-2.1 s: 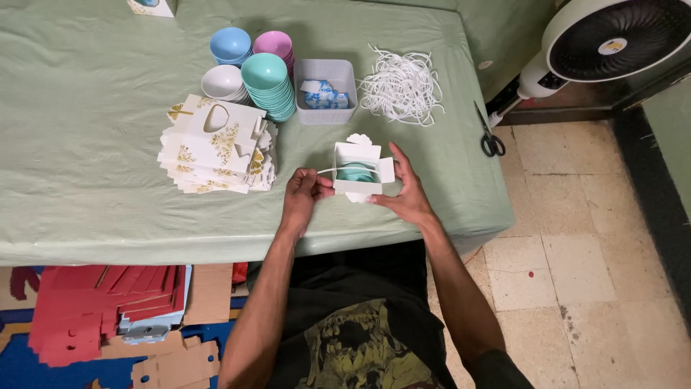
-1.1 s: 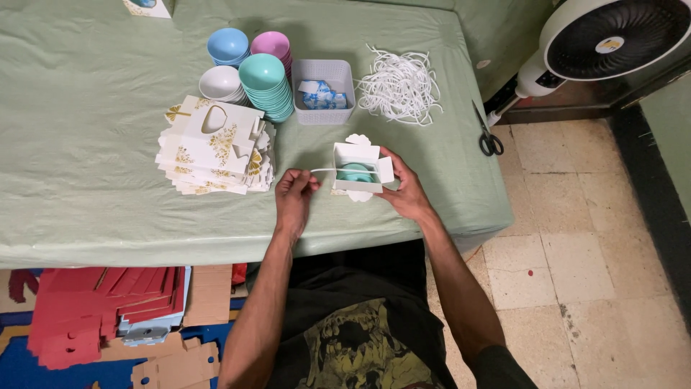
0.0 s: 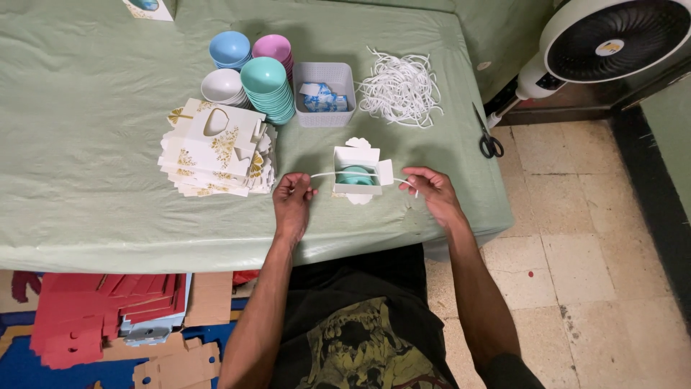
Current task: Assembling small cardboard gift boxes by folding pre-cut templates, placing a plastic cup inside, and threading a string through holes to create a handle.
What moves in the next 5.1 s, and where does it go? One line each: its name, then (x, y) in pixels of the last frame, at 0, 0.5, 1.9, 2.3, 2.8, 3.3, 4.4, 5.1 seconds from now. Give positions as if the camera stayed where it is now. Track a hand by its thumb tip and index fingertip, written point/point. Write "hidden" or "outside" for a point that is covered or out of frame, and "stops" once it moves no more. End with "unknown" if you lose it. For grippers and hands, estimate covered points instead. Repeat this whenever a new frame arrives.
white string: (360, 174) (359, 177) (351, 187) stops
left hand: (306, 175)/(306, 178) (303, 174)/(305, 178) (348, 198)/(344, 170) (349, 196)/(344, 174) (348, 193)/(345, 175) (340, 176)/(342, 162) (348, 171)/(347, 163) (346, 166)/(346, 162)
right hand: (409, 180)/(404, 169) (409, 176)/(409, 165) (374, 194)/(373, 169) (375, 192)/(371, 171) (375, 192)/(372, 172) (369, 182)/(374, 176) (370, 163)/(368, 153) (368, 174)/(356, 171)

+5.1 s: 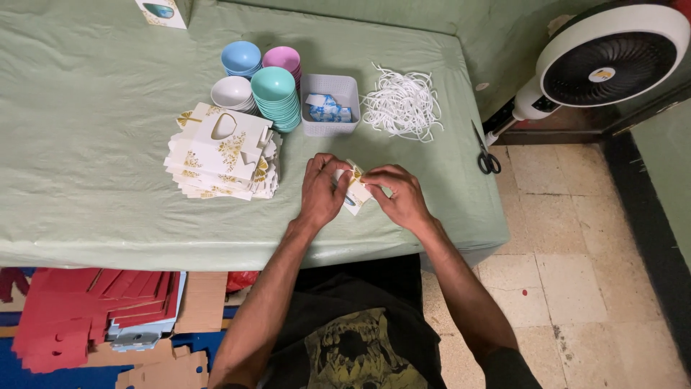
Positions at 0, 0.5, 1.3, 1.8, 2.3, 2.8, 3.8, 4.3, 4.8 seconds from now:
left hand: (349, 175)/(350, 171) (349, 177)/(346, 171) (351, 171)/(345, 170) (350, 171)/(345, 169) (344, 172)/(337, 160) (353, 182)/(343, 181) (351, 182)/(345, 185) (350, 177)/(344, 180) (351, 177)/(340, 164)
right hand: (370, 184)/(359, 180) (372, 184)/(361, 185) (374, 186)/(364, 188) (370, 192)/(360, 186) (369, 194)/(358, 188) (366, 193)/(358, 186) (358, 171)/(357, 172) (359, 175)/(361, 173) (357, 180)/(364, 162)

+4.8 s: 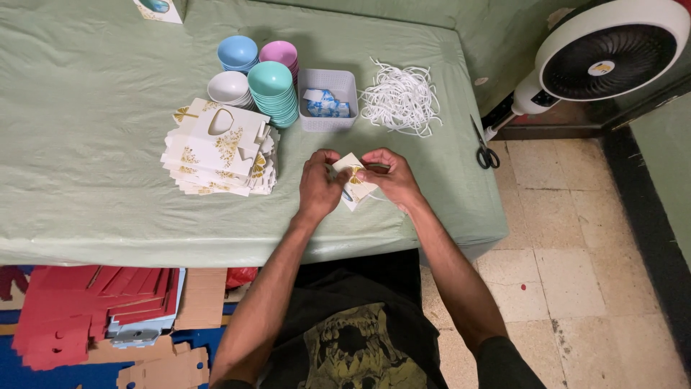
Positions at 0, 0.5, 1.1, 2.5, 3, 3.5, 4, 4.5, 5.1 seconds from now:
white string: (375, 197) (375, 197) (329, 179) (356, 189) (357, 187) (359, 183) (358, 174) (362, 170) (364, 165)
left hand: (350, 172)/(339, 160) (341, 170)/(328, 160) (323, 184)/(326, 180) (300, 198)/(299, 190) (316, 190)/(316, 176) (340, 181)/(342, 174) (351, 176)/(359, 174) (346, 173)/(347, 169) (343, 169)/(348, 166)
right hand: (356, 176)/(363, 157) (360, 195)/(364, 164) (370, 195)/(377, 151) (401, 206)/(395, 192) (400, 197)/(393, 177) (384, 186)/(384, 180) (369, 182)/(370, 176) (378, 170)/(375, 165) (379, 167)/(377, 161)

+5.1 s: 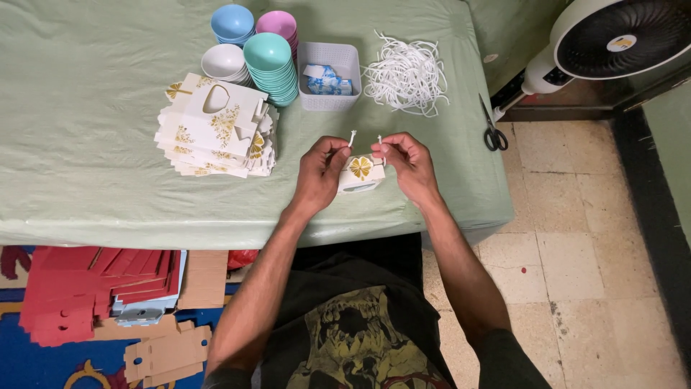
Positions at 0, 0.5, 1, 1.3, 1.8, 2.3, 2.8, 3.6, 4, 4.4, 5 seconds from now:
left hand: (344, 149)/(349, 147) (351, 149)/(356, 148) (362, 155)/(365, 153) (362, 156)/(362, 154) (364, 157)/(368, 155) (355, 148)/(356, 146) (357, 148)/(358, 146) (360, 151)/(362, 139) (356, 147)/(362, 135) (359, 148)/(362, 141) (362, 149)/(361, 144)
right hand: (382, 147)/(380, 142) (384, 145)/(382, 140) (374, 151)/(374, 148) (369, 156)/(368, 151) (371, 158)/(370, 153) (365, 187)/(366, 153) (365, 194)/(371, 143) (371, 150)/(378, 132) (368, 151)/(371, 138) (367, 151)/(369, 139) (368, 152)/(361, 146)

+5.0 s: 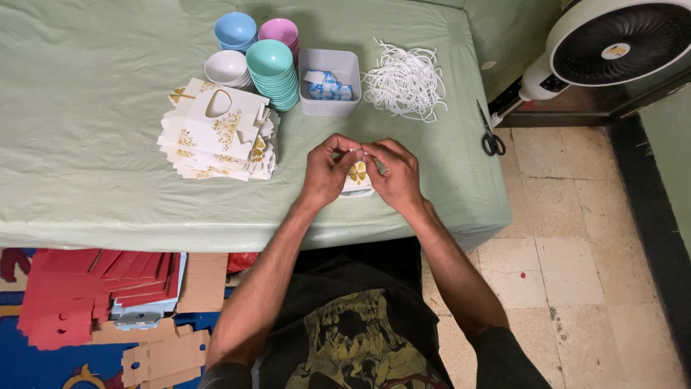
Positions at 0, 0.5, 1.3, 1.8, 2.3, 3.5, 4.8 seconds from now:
left hand: (362, 152)/(361, 147) (361, 153)/(361, 148) (355, 150)/(356, 149) (355, 152)/(356, 151) (348, 149)/(351, 150) (356, 150)/(356, 149) (366, 157)/(360, 147)
right hand: (368, 155)/(362, 149) (364, 158)/(363, 154) (374, 154)/(375, 150) (380, 149)/(382, 148) (377, 152)/(379, 149) (373, 147)/(377, 142) (365, 155)/(362, 146)

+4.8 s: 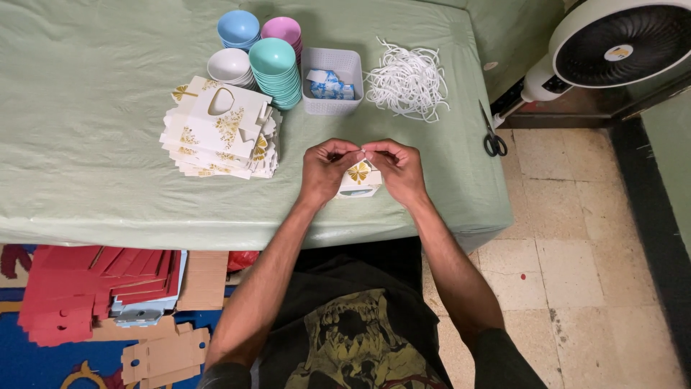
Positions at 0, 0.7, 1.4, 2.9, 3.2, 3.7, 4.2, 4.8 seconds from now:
left hand: (368, 156)/(362, 147) (365, 156)/(363, 149) (362, 156)/(364, 151) (362, 154)/(361, 152) (361, 151)/(359, 152) (354, 149)/(356, 154) stops
right hand: (367, 154)/(364, 146) (370, 148)/(368, 142) (365, 159)/(363, 151) (367, 156)/(365, 153) (371, 154)/(370, 151) (373, 156)/(374, 153) (378, 156)/(379, 153) (364, 169)/(367, 149)

